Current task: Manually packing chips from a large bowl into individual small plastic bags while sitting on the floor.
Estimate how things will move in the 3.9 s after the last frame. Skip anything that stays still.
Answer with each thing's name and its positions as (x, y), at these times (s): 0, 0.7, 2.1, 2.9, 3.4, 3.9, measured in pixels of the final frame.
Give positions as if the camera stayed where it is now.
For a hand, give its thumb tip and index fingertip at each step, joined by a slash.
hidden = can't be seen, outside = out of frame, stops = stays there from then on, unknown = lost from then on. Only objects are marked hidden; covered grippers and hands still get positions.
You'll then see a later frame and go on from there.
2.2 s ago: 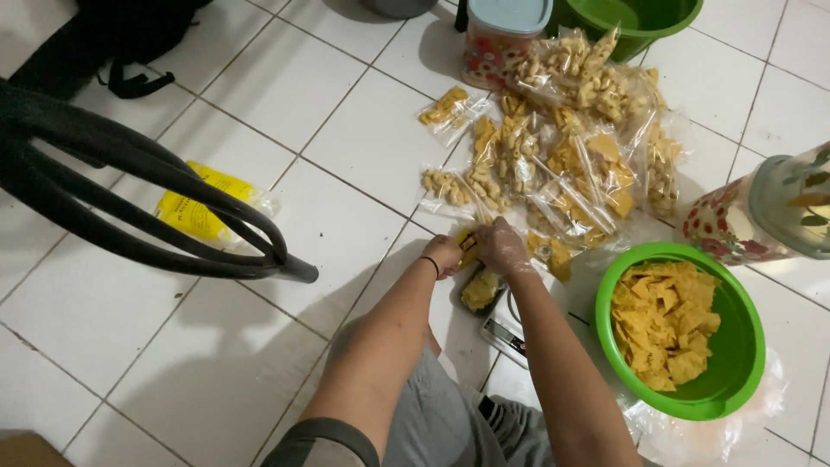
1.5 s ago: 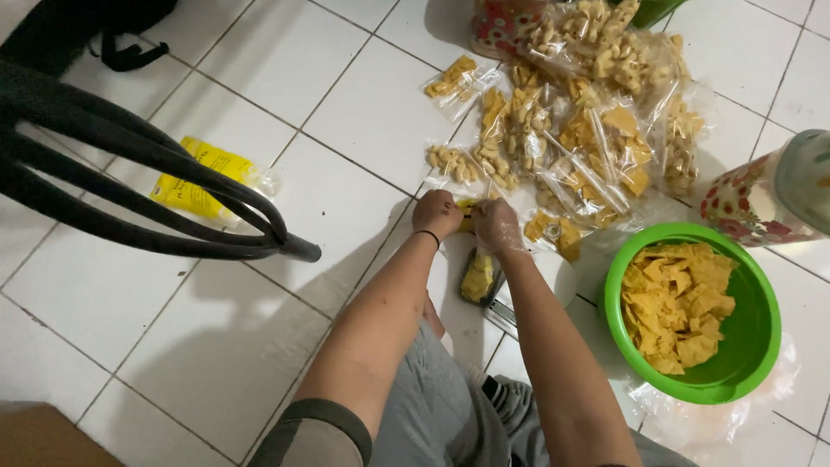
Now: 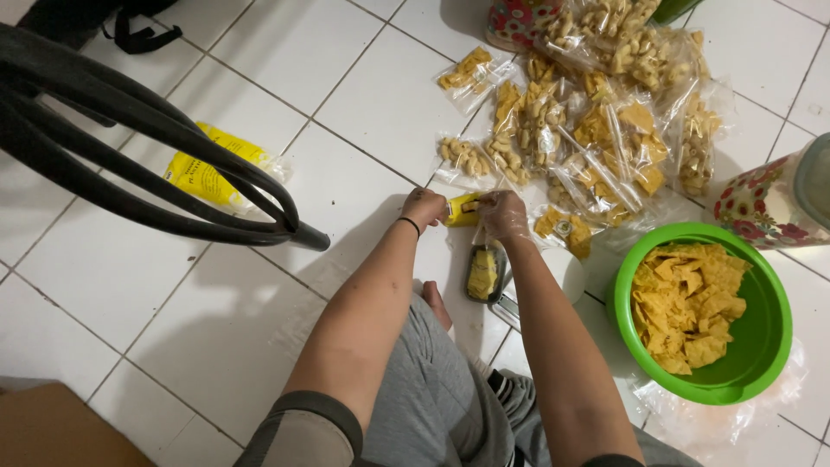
yellow tape dispenser: (463, 209) (465, 206) (483, 203) stops
small clear bag of yellow chips: (484, 259) (486, 259) (564, 325) (568, 299) (578, 321) (577, 322)
left hand: (439, 208)/(444, 213) (439, 205)/(439, 210) (571, 294)/(575, 296) (577, 306)/(575, 312) (577, 301)/(577, 299) (586, 310)/(577, 311)
right hand: (483, 206)/(479, 200) (486, 205)/(479, 200) (589, 334)/(588, 327) (587, 323)/(588, 308) (597, 318)/(596, 305) (589, 322)/(589, 310)

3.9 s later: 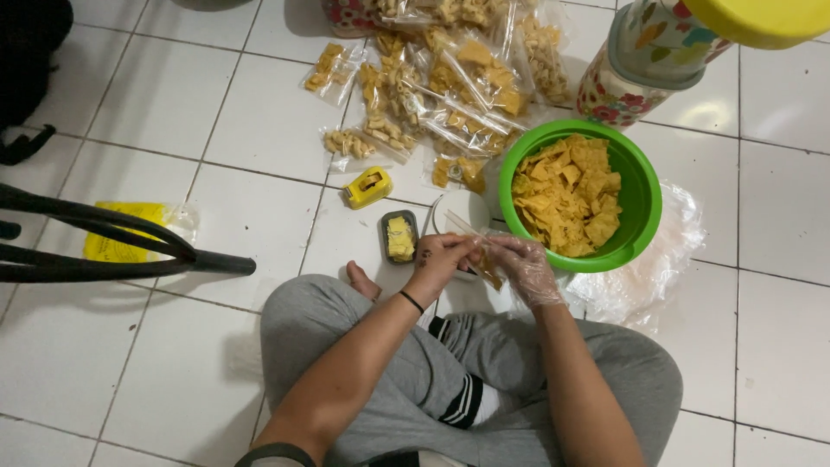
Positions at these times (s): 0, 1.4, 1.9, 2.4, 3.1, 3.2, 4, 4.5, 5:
small clear bag of yellow chips: (480, 254) (481, 259) (480, 257) (475, 271) (468, 280) (467, 275) (464, 277) (446, 263) (489, 42)
left hand: (480, 240)/(477, 245) (479, 249)/(479, 252) (464, 246)/(453, 242) (474, 259)/(467, 254) (465, 259)/(463, 267) (464, 260)/(462, 266) (461, 260)/(460, 265) (436, 237)/(440, 237) (420, 200)/(420, 198)
right hand: (489, 250)/(488, 241) (488, 247)/(492, 241) (489, 248)/(491, 246) (482, 260)/(485, 256) (475, 262)/(476, 256) (471, 268)/(474, 252) (478, 269)/(473, 264) (475, 262)/(475, 259) (524, 45)/(522, 42)

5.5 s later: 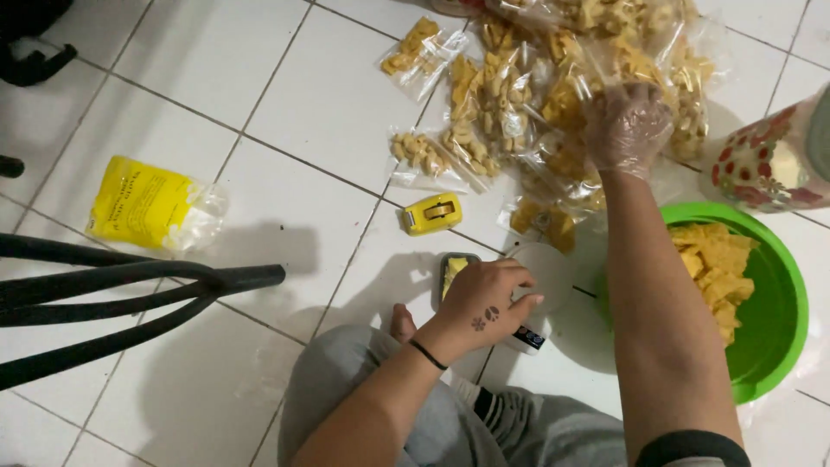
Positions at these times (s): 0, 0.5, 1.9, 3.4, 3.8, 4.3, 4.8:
empty clear plastic bag: hidden hidden (695, 356) (582, 326) (628, 354) (746, 433) (712, 407)
left hand: (535, 294)/(532, 288) (523, 302)/(517, 299) (643, 378)/(640, 332) (521, 287)/(520, 284) (552, 325)/(553, 327) (681, 416)/(678, 414) (632, 387)/(627, 390)
right hand: (598, 104)/(605, 105) (719, 272)/(711, 256) (670, 363)/(669, 352) (678, 359)/(676, 368) (701, 374)/(697, 372) outside (821, 421)/(813, 414)

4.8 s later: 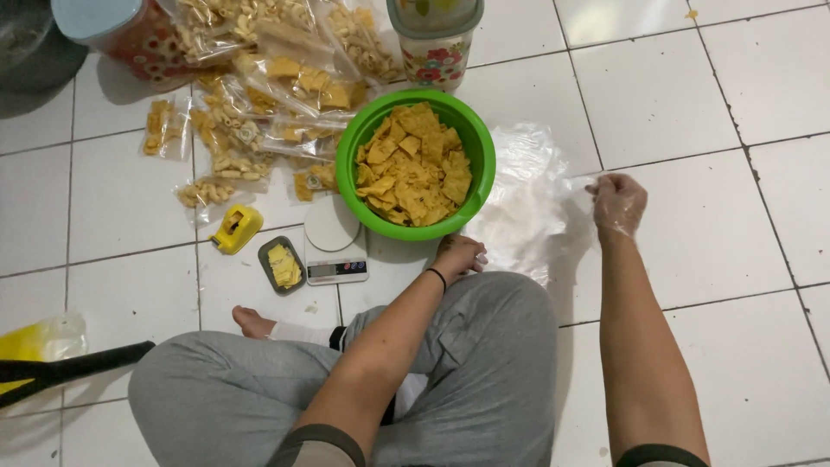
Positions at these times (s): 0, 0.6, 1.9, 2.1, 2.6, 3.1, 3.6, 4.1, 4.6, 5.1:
empty clear plastic bag: (538, 223) (511, 228) (204, 184) (184, 132) (226, 101) (265, 194) (311, 215) (350, 244) (336, 238) (340, 240)
small clear bag of pale snacks: (204, 195) (204, 195) (210, 165) (178, 108) (270, 58) (267, 45) stops
left hand: (481, 247)/(483, 253) (451, 231)/(459, 242) (201, 178)/(213, 182) (183, 134)/(196, 132) (203, 87)/(220, 88) (243, 172)/(253, 176) (262, 199)/(273, 190) (304, 240)/(309, 242) (328, 254)/(311, 250) (324, 250)/(329, 251)
right hand: (603, 180)/(599, 180) (528, 189)/(519, 187) (215, 202)/(200, 163) (202, 132)/(158, 110) (286, 98)/(275, 34) (276, 186)/(281, 161) (360, 224)/(364, 219) (385, 226)/(392, 229) (354, 238)/(369, 241) (347, 237)/(354, 243)

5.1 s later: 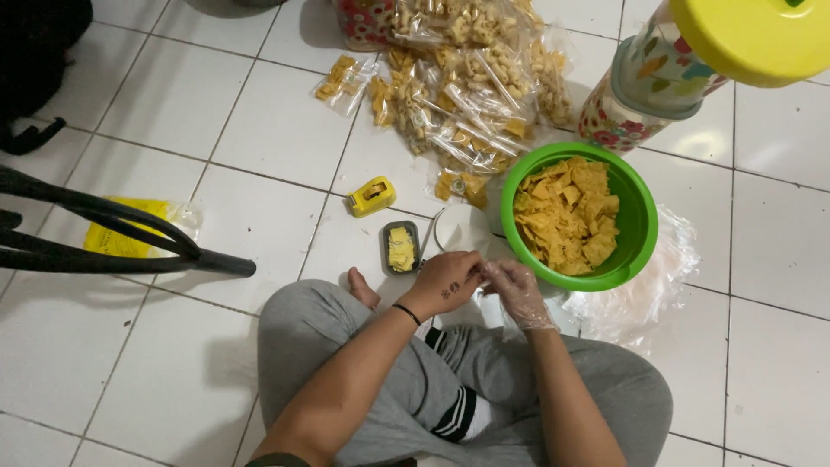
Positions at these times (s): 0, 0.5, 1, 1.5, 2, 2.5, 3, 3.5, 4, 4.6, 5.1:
empty clear plastic bag: (482, 266) (480, 262) (474, 265) (470, 253) (466, 250) (465, 255) (475, 256) (475, 257) (478, 281) (487, 283) (469, 289)
small gray tray of yellow labels: (401, 246) (401, 246) (401, 246) (401, 246) (401, 246) (401, 246) (401, 246) (401, 246) (401, 246) (413, 240) (409, 231)
left hand: (478, 272)/(476, 273) (464, 241)/(464, 258) (468, 256)/(461, 272) (465, 259)/(456, 276) (475, 266)/(465, 285) (472, 284)/(461, 293) (496, 314)/(464, 335) (471, 250)/(475, 246) (463, 262)/(463, 260) (425, 243)/(406, 230) (420, 246)/(397, 215)
right hand: (484, 265)/(483, 272) (509, 261)/(510, 265) (488, 264)/(488, 266) (474, 286)/(475, 275) (478, 289)/(482, 261) (465, 269)/(471, 250) (498, 261)/(474, 240) (500, 259)/(472, 247) (458, 300)/(467, 267) (501, 273)/(490, 264) (465, 282)/(466, 278)

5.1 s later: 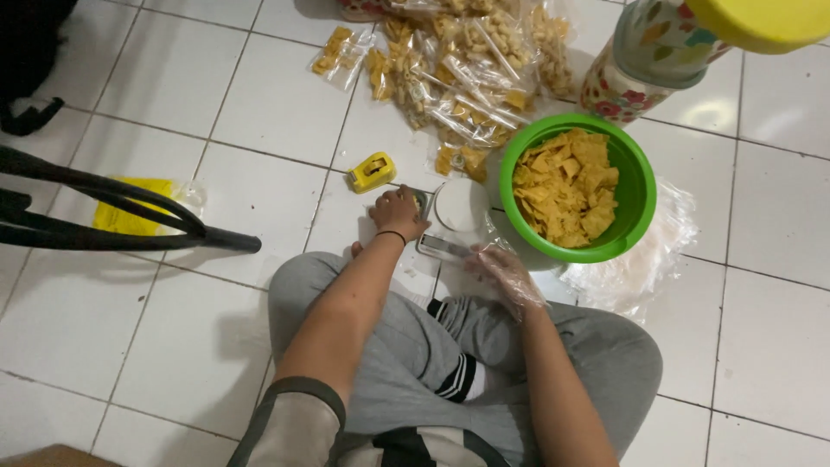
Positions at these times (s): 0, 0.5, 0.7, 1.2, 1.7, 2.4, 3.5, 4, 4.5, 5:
yellow tape dispenser: (372, 171) (382, 169) (388, 172) (387, 184) stops
empty clear plastic bag: (473, 259) (459, 257) (463, 254) (467, 256) (479, 255) (482, 259) (483, 225) (483, 222) (494, 223) (493, 222)
left hand: (424, 219)/(400, 188) (382, 186)/(368, 165) (394, 190)/(374, 174) (468, 211)/(450, 215) (456, 220)/(461, 227) (460, 227)/(468, 231) (453, 215)/(458, 216) (455, 215)/(457, 216) (456, 210)/(458, 212) (459, 211)/(466, 214)
right hand: (469, 252)/(470, 249) (466, 261)/(467, 252) (463, 260)/(461, 250) (492, 244)/(468, 235) (493, 261)/(484, 241) (465, 284)/(492, 274) (530, 217)/(535, 187) (539, 213)/(543, 189) (558, 217)/(565, 178) (537, 203)/(509, 196)

